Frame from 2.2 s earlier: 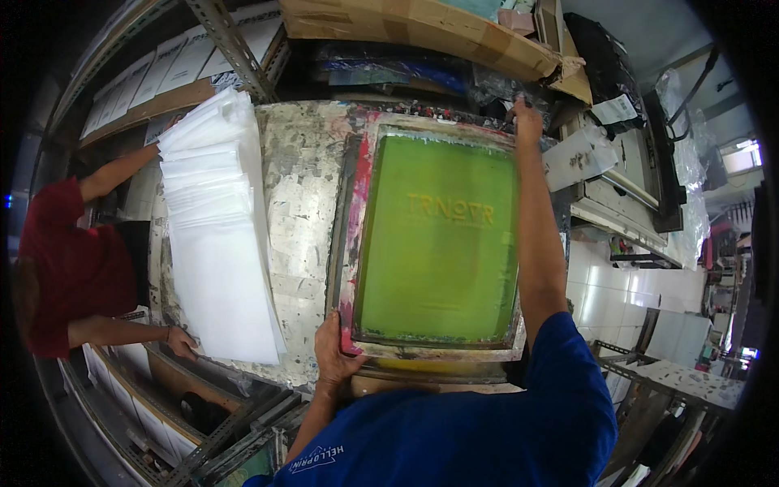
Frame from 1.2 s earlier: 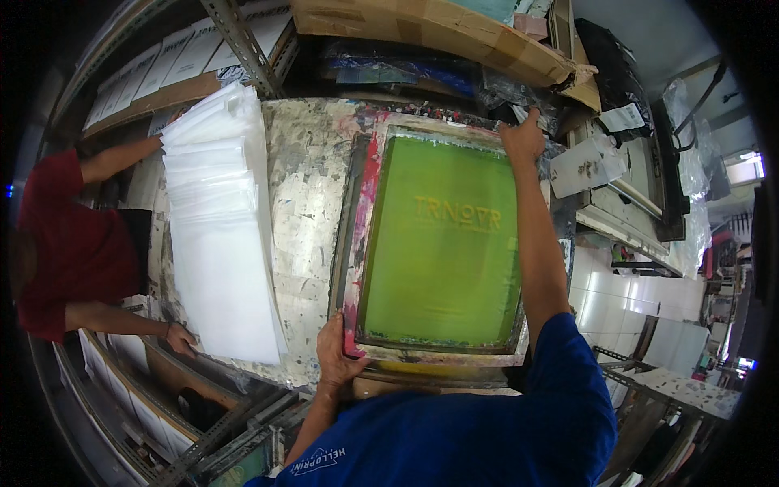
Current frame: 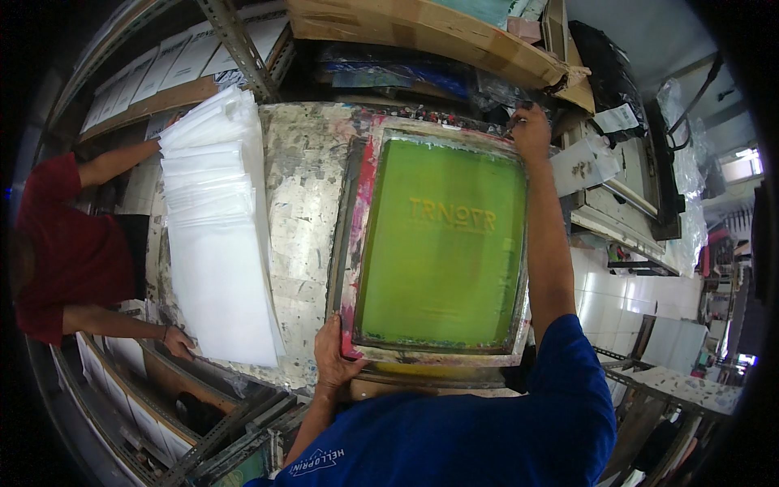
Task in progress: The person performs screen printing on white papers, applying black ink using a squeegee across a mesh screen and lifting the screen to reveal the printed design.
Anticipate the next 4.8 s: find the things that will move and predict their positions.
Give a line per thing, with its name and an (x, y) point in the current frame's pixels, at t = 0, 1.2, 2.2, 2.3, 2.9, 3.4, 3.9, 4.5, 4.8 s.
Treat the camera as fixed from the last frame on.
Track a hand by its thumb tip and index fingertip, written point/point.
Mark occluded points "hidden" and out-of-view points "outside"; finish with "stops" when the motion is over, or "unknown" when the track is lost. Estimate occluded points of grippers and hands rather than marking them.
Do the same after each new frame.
right hand: (513, 123)/(516, 113) (513, 126)/(514, 118) (503, 132)/(522, 120) (503, 133)/(521, 120) (504, 126)/(511, 122) (505, 131)/(515, 112) (505, 136)/(523, 114) (503, 150)/(504, 113) (482, 127)/(493, 92)

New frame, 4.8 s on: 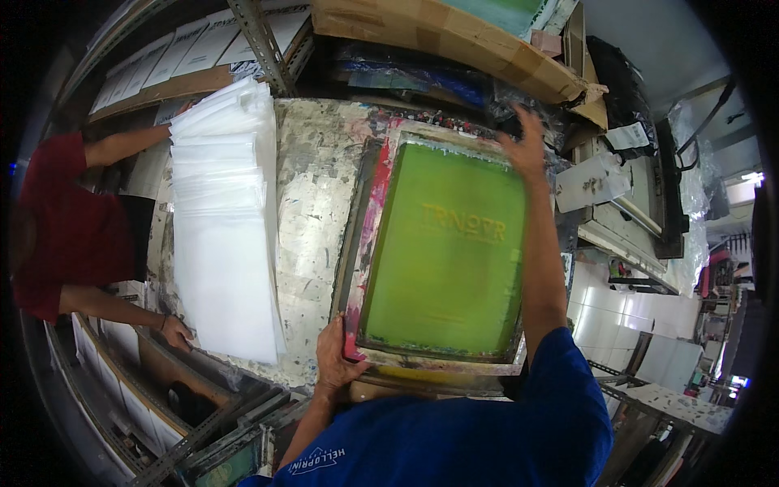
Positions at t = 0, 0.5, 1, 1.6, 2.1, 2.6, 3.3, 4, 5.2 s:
right hand: (498, 137)/(511, 103) (450, 84)/(459, 87) (442, 84)/(449, 81) (424, 119)/(442, 100) (431, 119)/(453, 94) (429, 135)/(448, 95) (438, 114)/(444, 91) (440, 123)/(427, 103) (434, 118)/(440, 113)

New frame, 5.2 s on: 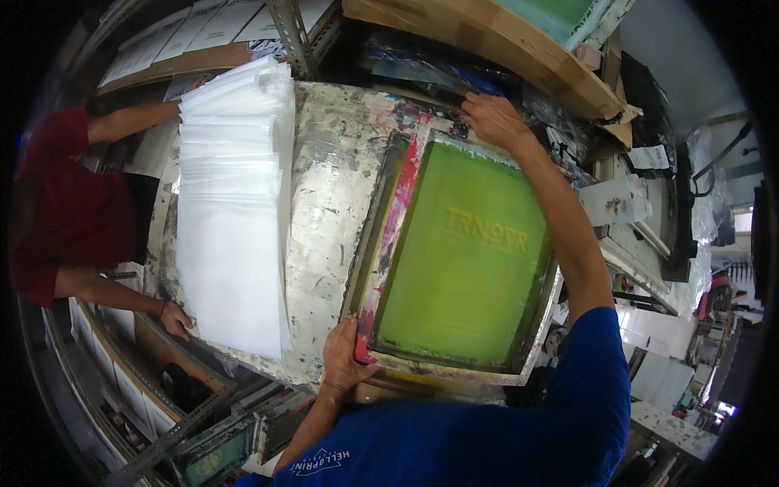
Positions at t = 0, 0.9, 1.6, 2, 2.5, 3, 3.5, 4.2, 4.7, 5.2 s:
right hand: (464, 118)/(470, 113) (565, 140)/(562, 151) (551, 144)/(553, 149) (546, 154)/(557, 152) (552, 144)/(552, 138) (556, 159)/(557, 148) (553, 146)/(558, 143) (549, 145)/(560, 146) (475, 114)/(477, 109) (467, 110)/(477, 109)

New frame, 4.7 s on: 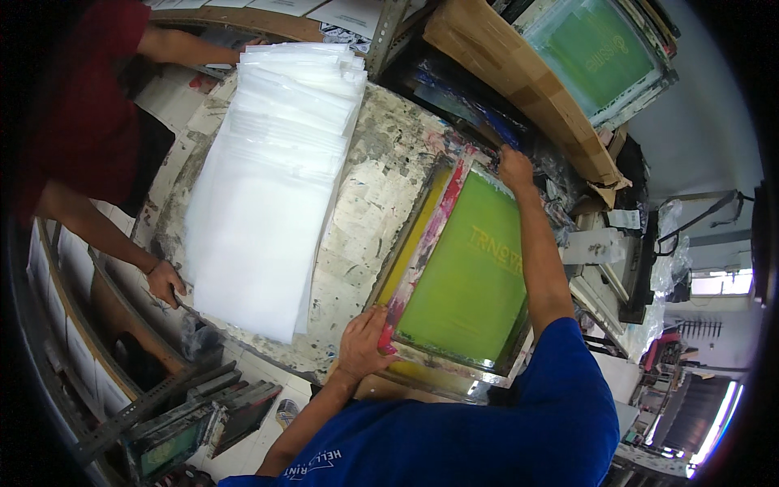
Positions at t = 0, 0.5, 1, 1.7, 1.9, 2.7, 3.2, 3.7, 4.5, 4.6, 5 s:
green mesh printing screen: (472, 268) (470, 268) (476, 264) (478, 267) (478, 268) (484, 277) (486, 278) (497, 276) (542, 286) (527, 285) (500, 284)
left hand: (395, 353)/(385, 309) (393, 356)/(382, 310) (393, 353)/(380, 306) (388, 354)/(376, 308) (388, 353)/(376, 307) (393, 352)/(373, 303) (393, 347)/(374, 301) (377, 337)/(358, 296) (378, 337)/(362, 295) (367, 335)/(355, 293) (350, 325)/(358, 286)
right hand: (501, 155)/(502, 152) (495, 151)/(502, 151) (539, 177)/(546, 178) (547, 193)/(551, 195) (547, 190)/(552, 192) (489, 357)/(508, 343) (464, 370)/(486, 360) (490, 379)/(513, 368) (564, 367)/(587, 354) (534, 379)/(558, 366) (486, 383)/(508, 374)

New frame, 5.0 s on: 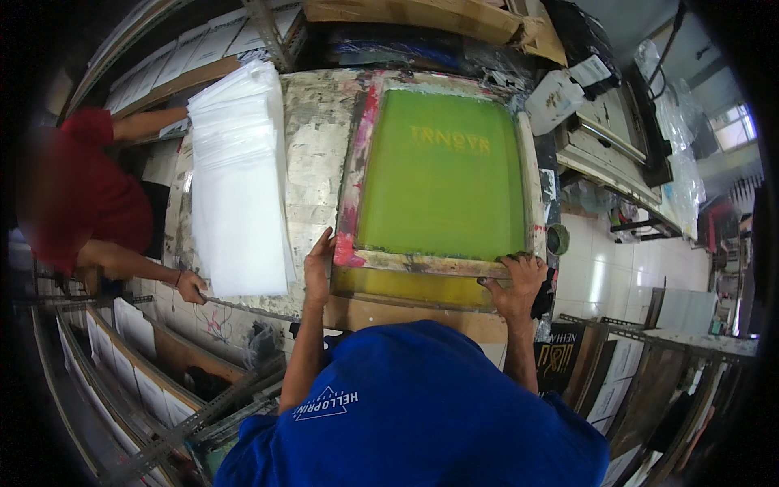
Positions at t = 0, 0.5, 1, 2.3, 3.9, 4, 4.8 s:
green mesh printing screen: (446, 168) (477, 119) (477, 64) (470, 43) (476, 35) (473, 34) (463, 36)
black cloth rag: (542, 296) (542, 296) (542, 296) (582, 165) (610, 156) (608, 156) (600, 135)
white plastic jug: (553, 101) (553, 101) (553, 101) (553, 101) (587, 119) (586, 119) (555, 109)
left hand: (310, 253)/(325, 227) (321, 140)/(312, 129) (316, 21)/(308, 38) outside/(301, 7) outside/(321, 1) outside/(321, 2) outside/(312, 8)
right hand: (486, 280)/(504, 261) (608, 210)/(636, 206) (555, 211)/(564, 201) (585, 168)/(592, 155) (619, 140)/(613, 137) (617, 140)/(612, 137) (575, 74)/(578, 66)

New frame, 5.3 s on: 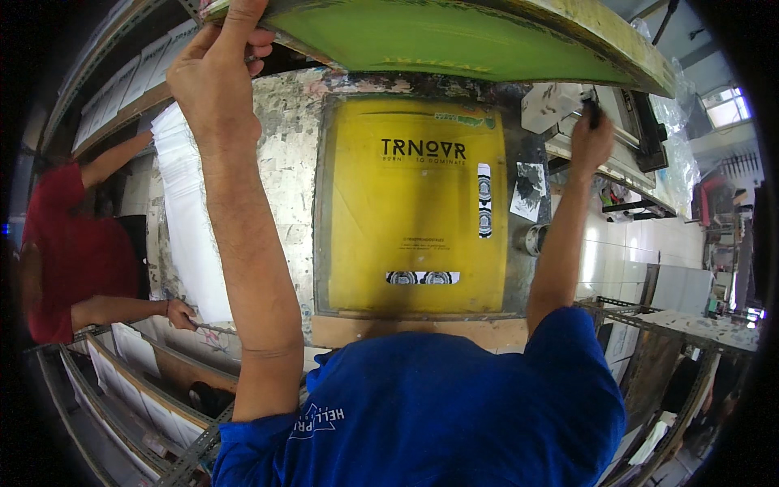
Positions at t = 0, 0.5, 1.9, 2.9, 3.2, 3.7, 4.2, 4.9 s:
green mesh printing screen: (441, 34) (443, 35) (409, 41) (411, 38) (411, 35) (428, 34) (405, 43) (360, 52)
black cloth rag: (592, 113) (471, 132) (394, 139) (449, 141) (390, 137) (399, 119) (453, 152) (467, 154)
left hand: outside/(255, 18) outside outside outside outside outside outside outside
right hand: (583, 109)/(593, 106) (461, 152)/(467, 136) (386, 156)/(386, 137) (446, 147)/(448, 138) (394, 145)/(394, 134) (399, 131)/(401, 124) (466, 157)/(465, 145) (464, 163)/(466, 155)

